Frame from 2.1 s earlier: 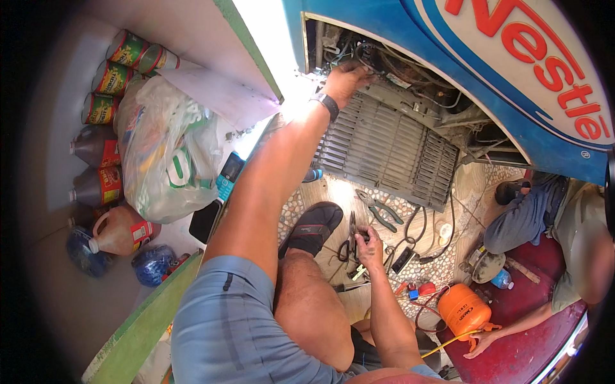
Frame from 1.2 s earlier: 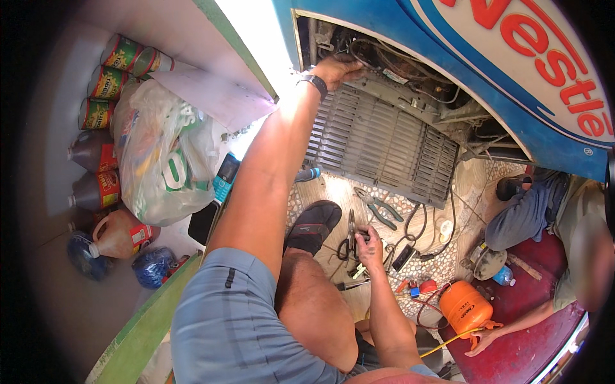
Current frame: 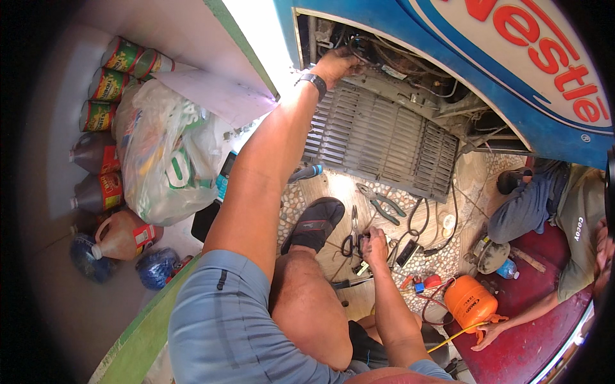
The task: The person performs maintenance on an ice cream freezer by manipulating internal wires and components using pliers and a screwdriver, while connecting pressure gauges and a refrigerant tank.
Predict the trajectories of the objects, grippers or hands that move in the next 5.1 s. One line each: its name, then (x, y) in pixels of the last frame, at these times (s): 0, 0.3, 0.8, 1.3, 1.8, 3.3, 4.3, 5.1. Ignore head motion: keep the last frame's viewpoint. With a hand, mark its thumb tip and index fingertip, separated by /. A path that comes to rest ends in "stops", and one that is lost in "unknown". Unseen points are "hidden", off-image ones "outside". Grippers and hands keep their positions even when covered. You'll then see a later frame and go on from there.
left hand: (359, 59)/(360, 52) (361, 59)/(362, 51) (358, 58)/(359, 51) (356, 58)/(357, 54) (356, 56)/(360, 58) (356, 69)/(348, 62) (354, 63)/(345, 50) (351, 107)/(351, 107)

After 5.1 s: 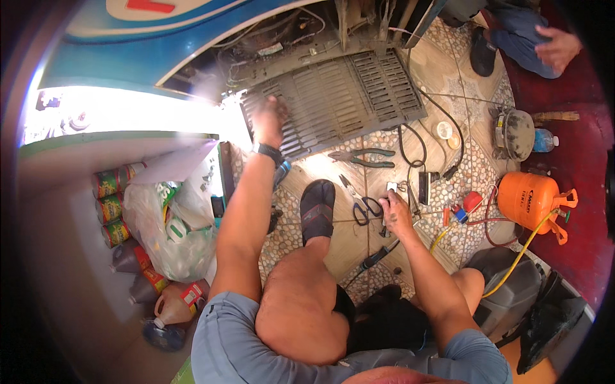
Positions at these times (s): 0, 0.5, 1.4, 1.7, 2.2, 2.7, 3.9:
left hand: (275, 99)/(277, 99) (300, 163)/(303, 161) (308, 178)/(308, 176) (304, 180)/(303, 177) (324, 174)/(321, 170) (379, 161)/(377, 156) (422, 225)/(423, 219)
right hand: (383, 200)/(387, 194) (387, 192)/(388, 185) (398, 178)/(400, 172) (389, 171)/(389, 163) (473, 253)/(478, 249) (531, 238)/(524, 239) (493, 245)/(497, 228)

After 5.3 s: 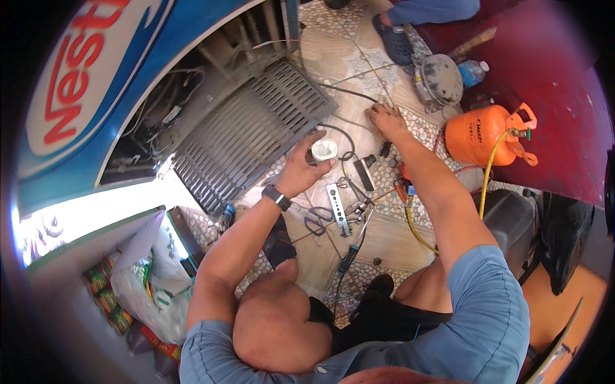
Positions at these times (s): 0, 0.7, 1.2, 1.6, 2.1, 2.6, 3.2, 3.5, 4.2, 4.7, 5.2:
small round tin of white paste: (324, 150) (295, 186) (294, 187) (294, 187) (331, 193) hidden hidden hidden hidden hidden hidden
red charging hose: (459, 170) (459, 170) (459, 170) (459, 170) (459, 170) (459, 170) (459, 170) (459, 170) (459, 170) (459, 170) (443, 200)
left hand: (335, 160)/(324, 133) (290, 175)/(303, 162) (278, 175)/(289, 171) (281, 173)/(294, 176) (310, 191)/(310, 184) (252, 172)/(250, 164) (441, 240)/(418, 207) (400, 235)/(388, 201) (284, 244)/(276, 224) (324, 220)/(318, 212) (338, 204)/(337, 198)
right hand: (381, 121)/(368, 110) (304, 196)/(303, 163) (289, 196)/(292, 170) (291, 186)/(303, 167) (335, 186)/(352, 165) (437, 163)/(450, 148) (447, 171)/(458, 158) (434, 173)/(444, 166) (417, 215)/(425, 198) (439, 196)/(439, 189) (462, 203)/(462, 200)

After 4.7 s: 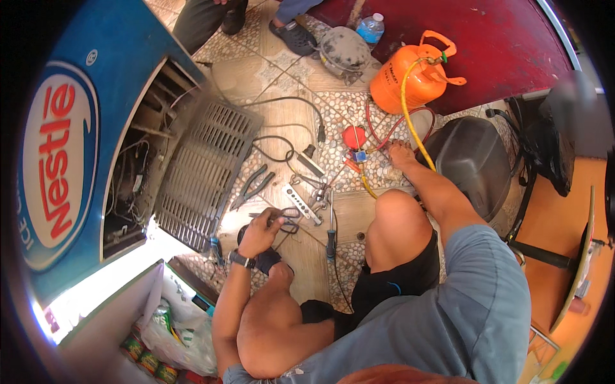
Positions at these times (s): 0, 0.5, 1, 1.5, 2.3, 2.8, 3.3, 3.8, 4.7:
red charging hose: (371, 123) (387, 148) (266, 194) (225, 191) (232, 180) (231, 188) stops
left hand: (282, 220)/(277, 216) (288, 202)/(288, 196) (202, 179)/(225, 169) (143, 190)/(149, 185) (138, 167)/(145, 162) (139, 164)/(142, 160) (143, 162)/(148, 161) (142, 161)/(145, 158) (135, 165)/(144, 158)
right hand: (392, 153)/(390, 146) (406, 149)/(406, 147) (259, 216)/(259, 206) (281, 188)/(276, 173) (159, 150)/(163, 151) (141, 149)/(143, 151) (140, 151)/(142, 152) (141, 151)/(142, 151) (142, 152)/(147, 150)

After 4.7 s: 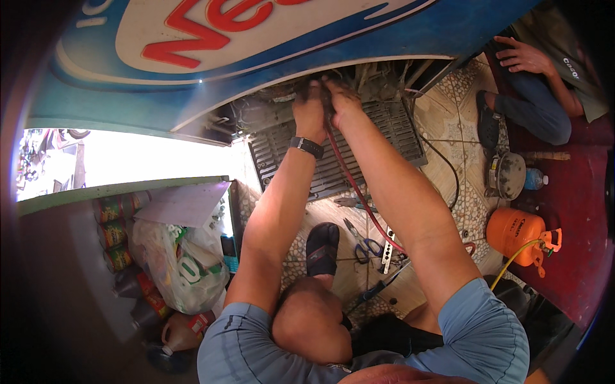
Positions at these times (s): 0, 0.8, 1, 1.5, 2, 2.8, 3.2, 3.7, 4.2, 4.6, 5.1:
red charging hose: (356, 187) (351, 190) (352, 188) (350, 189) (352, 189) (354, 195) (350, 190) (313, 113) (382, 217) stops
left hand: (312, 79)/(321, 82) (318, 78)/(320, 81) (314, 79)/(319, 83) (316, 79)/(315, 81) (318, 79)/(316, 79) (321, 78)/(320, 77) (315, 76)/(317, 74) (300, 74)/(311, 78) (381, 176)/(379, 168) (413, 221)/(431, 217) (417, 216)/(428, 215)
right hand: (325, 75)/(325, 76) (324, 73)/(323, 76) (324, 73)/(325, 75) (323, 75)/(320, 77) (323, 73)/(324, 76) (324, 72)/(325, 73) (322, 71)/(324, 70) (325, 131)/(326, 129) (446, 210)/(454, 207) (424, 233)/(431, 229) (443, 204)/(453, 205)

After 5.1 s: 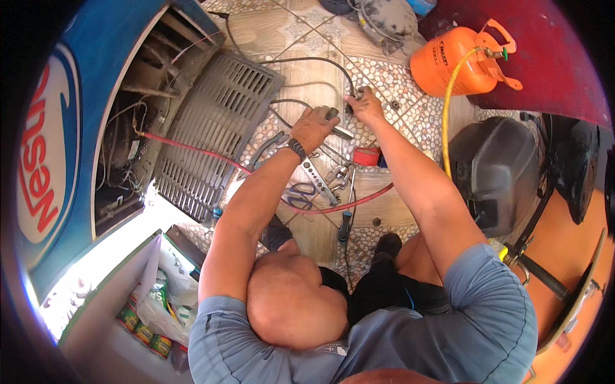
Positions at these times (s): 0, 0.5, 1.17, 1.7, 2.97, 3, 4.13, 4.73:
black power plug with cord: (351, 104) (344, 112) (339, 114) (350, 103) (340, 110) stops
left hand: (324, 130)/(334, 121) (318, 130)/(331, 122) (319, 128)/(329, 120) (329, 121)/(334, 110) (220, 28)/(231, 29) (221, 28)/(230, 29) (274, 47)/(274, 53) (329, 118)/(337, 102)
right hand: (345, 98)/(359, 91) (337, 108)/(344, 102) (336, 112)/(341, 102) (341, 109)/(348, 102) (364, 181)/(359, 164) (366, 181)/(360, 164) (368, 146)/(369, 138) (341, 99)/(351, 103)

